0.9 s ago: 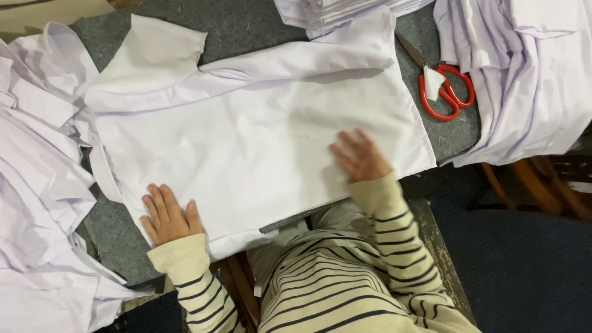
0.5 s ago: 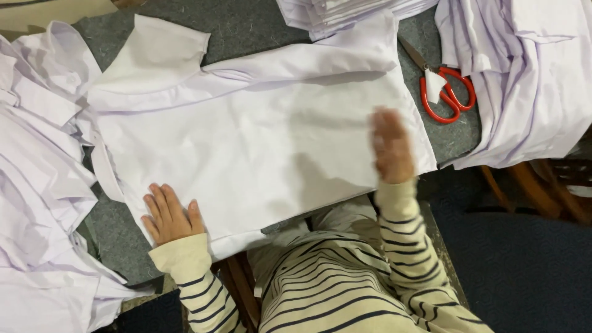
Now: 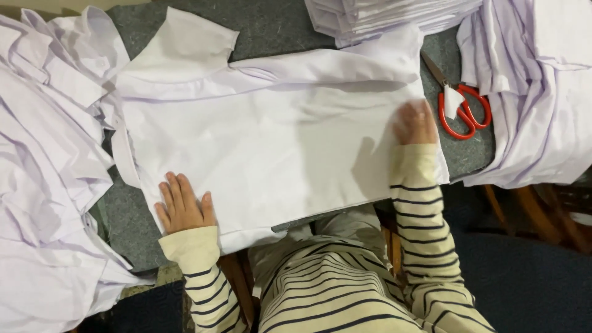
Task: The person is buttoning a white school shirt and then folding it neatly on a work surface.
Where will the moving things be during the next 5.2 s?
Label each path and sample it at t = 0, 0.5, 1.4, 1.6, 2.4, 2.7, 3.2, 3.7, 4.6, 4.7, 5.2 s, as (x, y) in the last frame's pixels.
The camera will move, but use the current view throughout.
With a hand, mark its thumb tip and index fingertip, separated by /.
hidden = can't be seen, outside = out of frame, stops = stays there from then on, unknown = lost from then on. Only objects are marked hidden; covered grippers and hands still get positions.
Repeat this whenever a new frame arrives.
white short-sleeved school shirt: (273, 141) (272, 139) (265, 132) (268, 127) (254, 126) (254, 125) (260, 122) (261, 120) (276, 115) stops
left hand: (209, 193)/(180, 175) (191, 169)/(180, 156) (200, 201)/(180, 182) (197, 201)/(176, 182) (197, 201)/(174, 181) (200, 200)/(179, 181) (193, 195)/(170, 178) (197, 194)/(175, 176) (145, 107)/(132, 107) (145, 107)/(134, 109) (133, 102)/(128, 110)
right hand: (410, 110)/(405, 102) (388, 126)/(380, 110) (212, 29)/outside (218, 13)/outside (148, 35)/(143, 49) (151, 61)/(135, 45) (169, 77)/(146, 68) (164, 76)/(135, 69) (149, 39)/(147, 34) (149, 42)/(147, 37) (145, 39)/(145, 38)

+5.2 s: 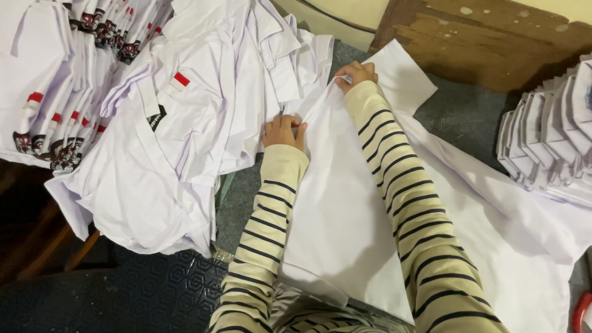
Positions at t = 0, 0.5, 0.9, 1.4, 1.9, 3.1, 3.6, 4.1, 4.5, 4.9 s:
left hand: (305, 124)/(295, 126) (295, 124)/(296, 126) (301, 125)/(299, 128) (305, 121)/(298, 127) (302, 123)/(298, 127) (316, 128)/(317, 121) (316, 188)/(302, 164) (296, 242)/(286, 217) (330, 171)/(331, 152) (329, 177)/(326, 150)
right hand: (337, 80)/(337, 79) (344, 72)/(334, 79) (335, 78)/(334, 78) (330, 81)/(339, 78) (345, 91)/(350, 71) (328, 120)/(319, 104) (326, 111)/(323, 92) (327, 110)/(326, 88) (341, 173)/(351, 148) (384, 196)/(402, 172)

